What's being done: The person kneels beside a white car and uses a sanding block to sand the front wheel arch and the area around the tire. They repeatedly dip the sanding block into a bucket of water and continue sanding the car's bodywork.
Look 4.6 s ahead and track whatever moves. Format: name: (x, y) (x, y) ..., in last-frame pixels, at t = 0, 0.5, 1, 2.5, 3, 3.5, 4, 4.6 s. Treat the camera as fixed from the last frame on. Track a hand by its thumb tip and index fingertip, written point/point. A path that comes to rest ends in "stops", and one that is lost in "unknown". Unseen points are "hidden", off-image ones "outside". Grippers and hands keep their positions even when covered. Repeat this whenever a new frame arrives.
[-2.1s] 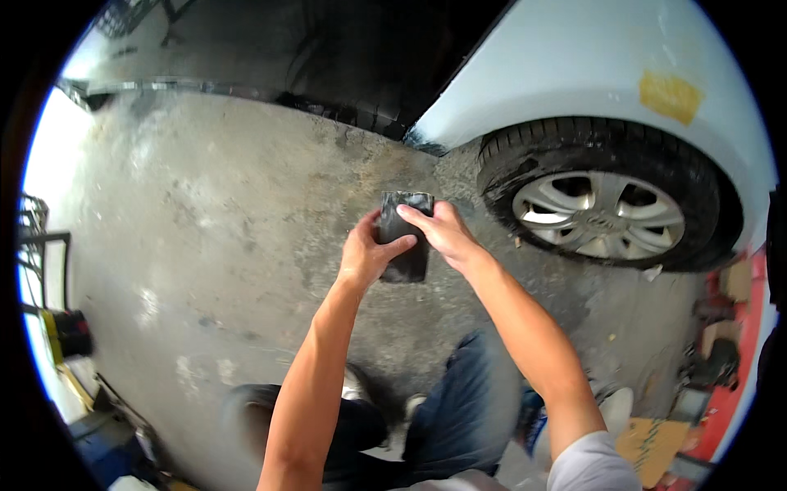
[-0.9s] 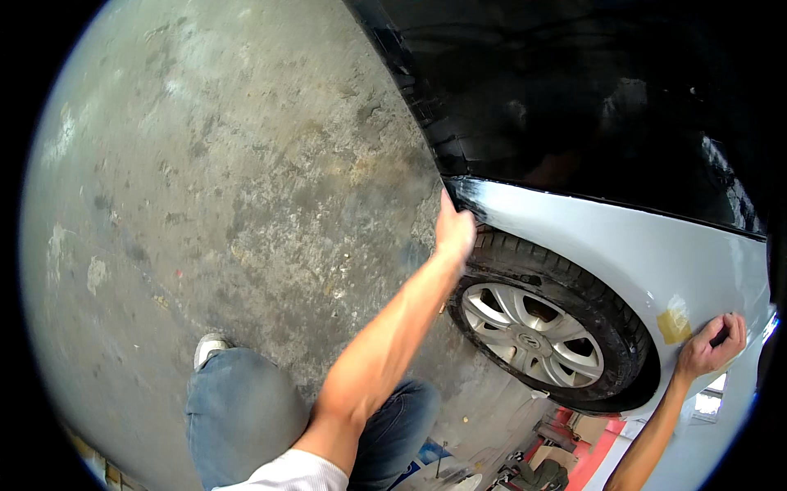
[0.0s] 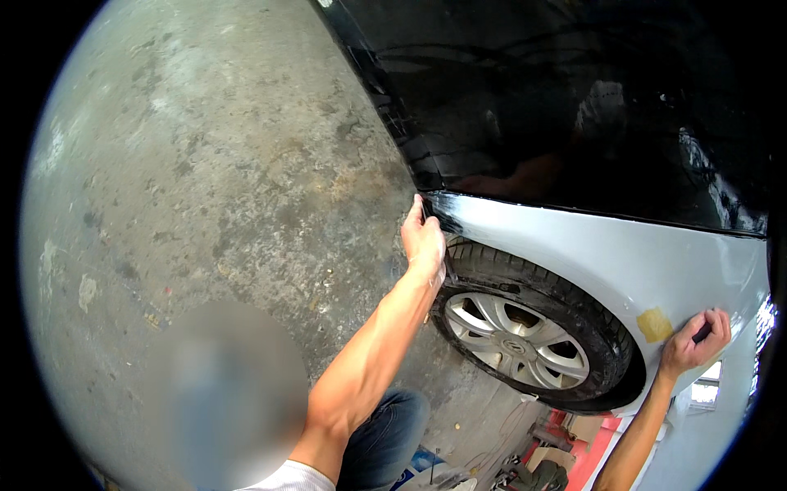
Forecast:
dark gray sandpaper sheet: (430, 227) (433, 228) (441, 223) (493, 412) outside (534, 478) (619, 438) (642, 353)
left hand: (430, 222)/(417, 191) (430, 215)/(435, 198) (444, 223)/(421, 199) (501, 412)/(513, 399) (633, 335)/(672, 326) (633, 336)/(670, 325) (607, 321)/(651, 323) (464, 262)/(513, 242)
right hand: (704, 316)/(709, 311) (704, 317)/(709, 312) (705, 317)/(709, 312) (471, 410)/(471, 398) outside/(460, 484) (449, 458)/(441, 448) (628, 445)/(625, 428) (636, 359)/(663, 336)

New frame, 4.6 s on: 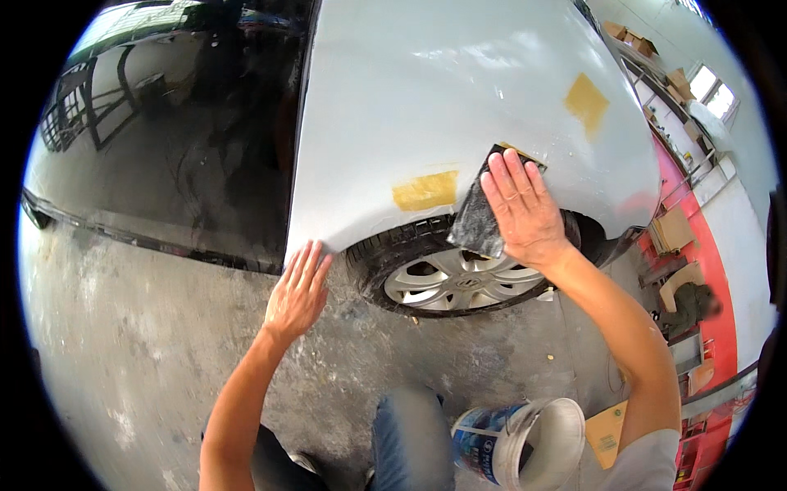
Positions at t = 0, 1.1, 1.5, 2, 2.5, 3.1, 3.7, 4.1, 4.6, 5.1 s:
dark gray sandpaper sheet: (492, 203) (368, 227) (362, 238) (383, 239) (437, 228) (435, 245) (453, 235) (405, 240) (433, 223) (479, 213)
left hand: (322, 290)/(326, 253) (316, 323)/(307, 304) (311, 330)/(302, 305) (289, 325)/(279, 296) (277, 330)/(267, 302) (299, 333)/(288, 305) (302, 343)/(293, 316) (308, 347)/(301, 319) (293, 353)/(284, 323) (289, 350)/(281, 320)
right hand: (504, 208)/(484, 171) (376, 227)/(347, 197) (381, 236)/(355, 204) (395, 233)/(365, 204) (445, 226)/(417, 200) (439, 242)/(415, 215) (446, 234)/(423, 205) (412, 234)/(385, 210) (436, 223)/(406, 197) (470, 212)/(440, 184)

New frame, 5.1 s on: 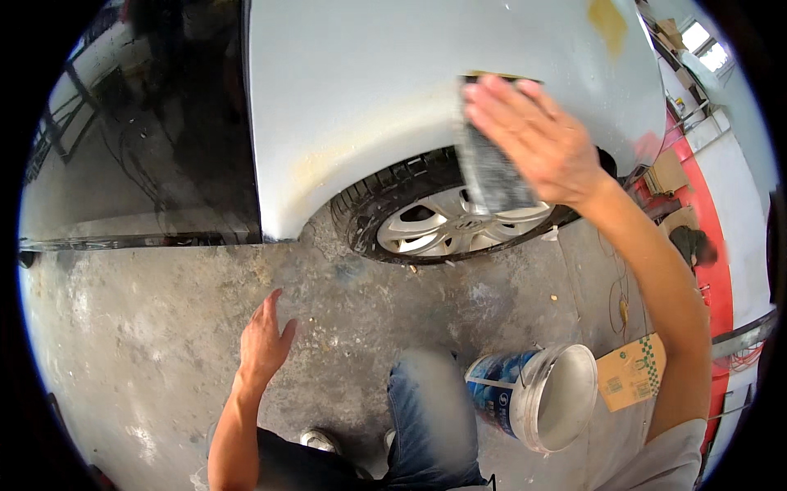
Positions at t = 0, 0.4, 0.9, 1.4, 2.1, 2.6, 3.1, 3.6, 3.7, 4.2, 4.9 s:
dark gray sandpaper sheet: (499, 145) (467, 150) (499, 135) (454, 157) (351, 207) (373, 210) (415, 193) (343, 197) (360, 189) (397, 118) (337, 109)
left hand: (291, 323)/(277, 291) (286, 324)/(270, 291) (280, 314)/(263, 281) (292, 312)/(275, 279) (286, 316)/(272, 286) (266, 323)/(249, 293) (272, 325)/(254, 292) (265, 323)/(248, 293) (266, 320)/(250, 291) (272, 317)/(258, 292) (289, 315)/(276, 292)
right hand: (487, 144)/(448, 111) (449, 153)/(411, 118) (500, 136)/(469, 93) (455, 159)/(420, 127) (367, 198)/(328, 181) (384, 202)/(345, 189) (417, 182)/(374, 171) (354, 190)/(305, 180) (368, 185)/(317, 175) (398, 121)/(344, 97) (353, 102)/(303, 48)

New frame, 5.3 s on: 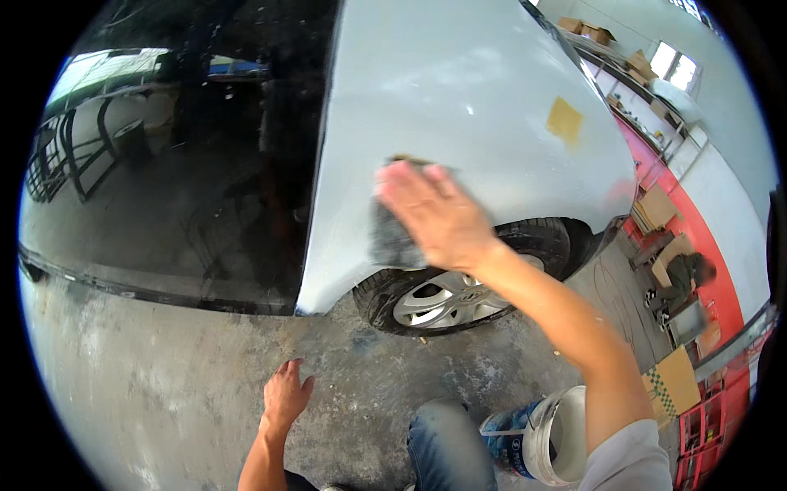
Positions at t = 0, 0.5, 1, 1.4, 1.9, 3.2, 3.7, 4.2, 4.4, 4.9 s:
dark gray sandpaper sheet: (406, 215) (471, 206) (550, 228) (525, 224) (523, 211) hidden (345, 284) (410, 241) (512, 200) (554, 200)
left hand: (311, 380)/(300, 361) (326, 331)/(331, 314) (422, 67)/(442, 11) (413, 67)/(441, 10) (401, 60)/(430, 3) (344, 21)/outside (402, 50)/outside (412, 57)/(437, 1) (406, 58)/outside (403, 59)/outside
right hand: (420, 218)/(393, 181) (457, 204)/(440, 164) (540, 225)/(538, 194) (518, 225)/(523, 193) (505, 204)/(541, 187) (297, 304)/(336, 294) (315, 272)/(372, 272) (381, 214)/(445, 231) (506, 175)/(526, 216) (560, 184)/(559, 218)

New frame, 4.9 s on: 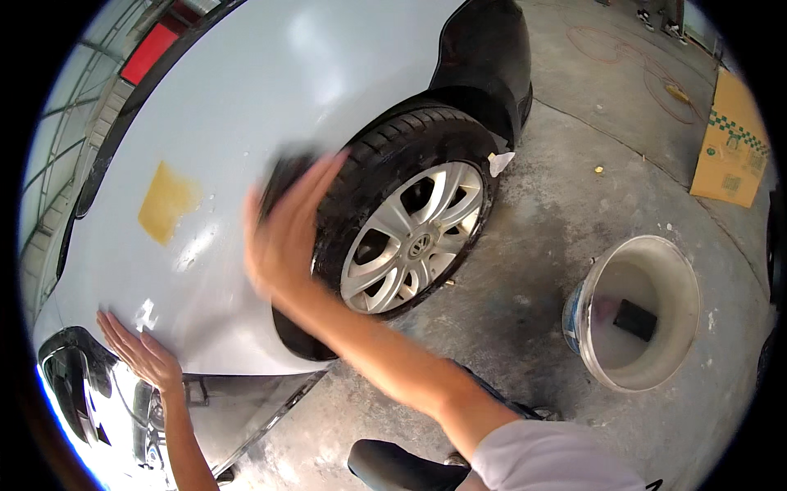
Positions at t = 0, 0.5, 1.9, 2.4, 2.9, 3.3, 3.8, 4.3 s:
dark gray sandpaper sheet: (285, 184) (380, 75) (289, 379) (447, 322) (627, 303) (611, 269) (431, 59) (632, 266)
right hand: (258, 183)/(337, 158) (346, 69)/(395, 102) (296, 380)/(293, 350) (455, 329)/(449, 317) (597, 317)/(595, 310) (607, 291)/(596, 301) (439, 42)/(393, 82) (629, 261)/(619, 263)

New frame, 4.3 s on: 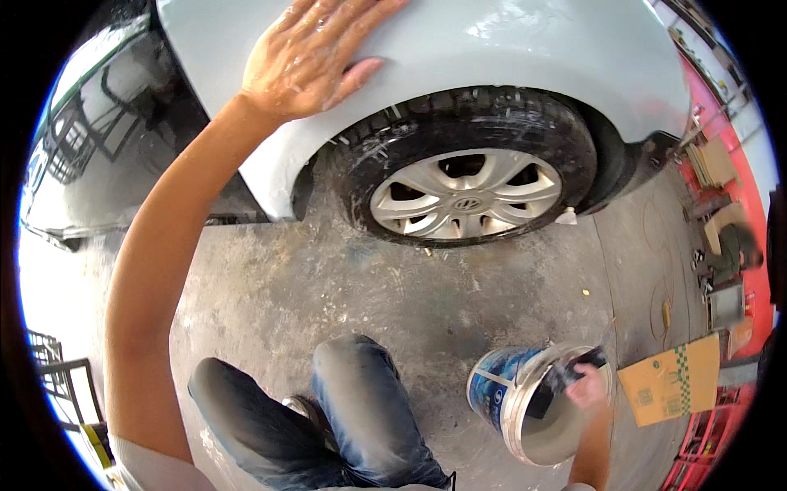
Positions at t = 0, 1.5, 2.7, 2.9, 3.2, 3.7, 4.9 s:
dark gray sandpaper sheet: (575, 368) (421, 147) (326, 128) (299, 139) (296, 140) (291, 132) (255, 77)
left hand: (367, 70)/(389, 0) (294, 89)/(291, 17) unknown
right hand: (577, 364)/(568, 359) (429, 136)/(400, 80) (337, 118)/(295, 110) (318, 120)/(276, 121) (320, 120)/(274, 115) (312, 113)/(264, 111) (269, 93)/(229, 67)

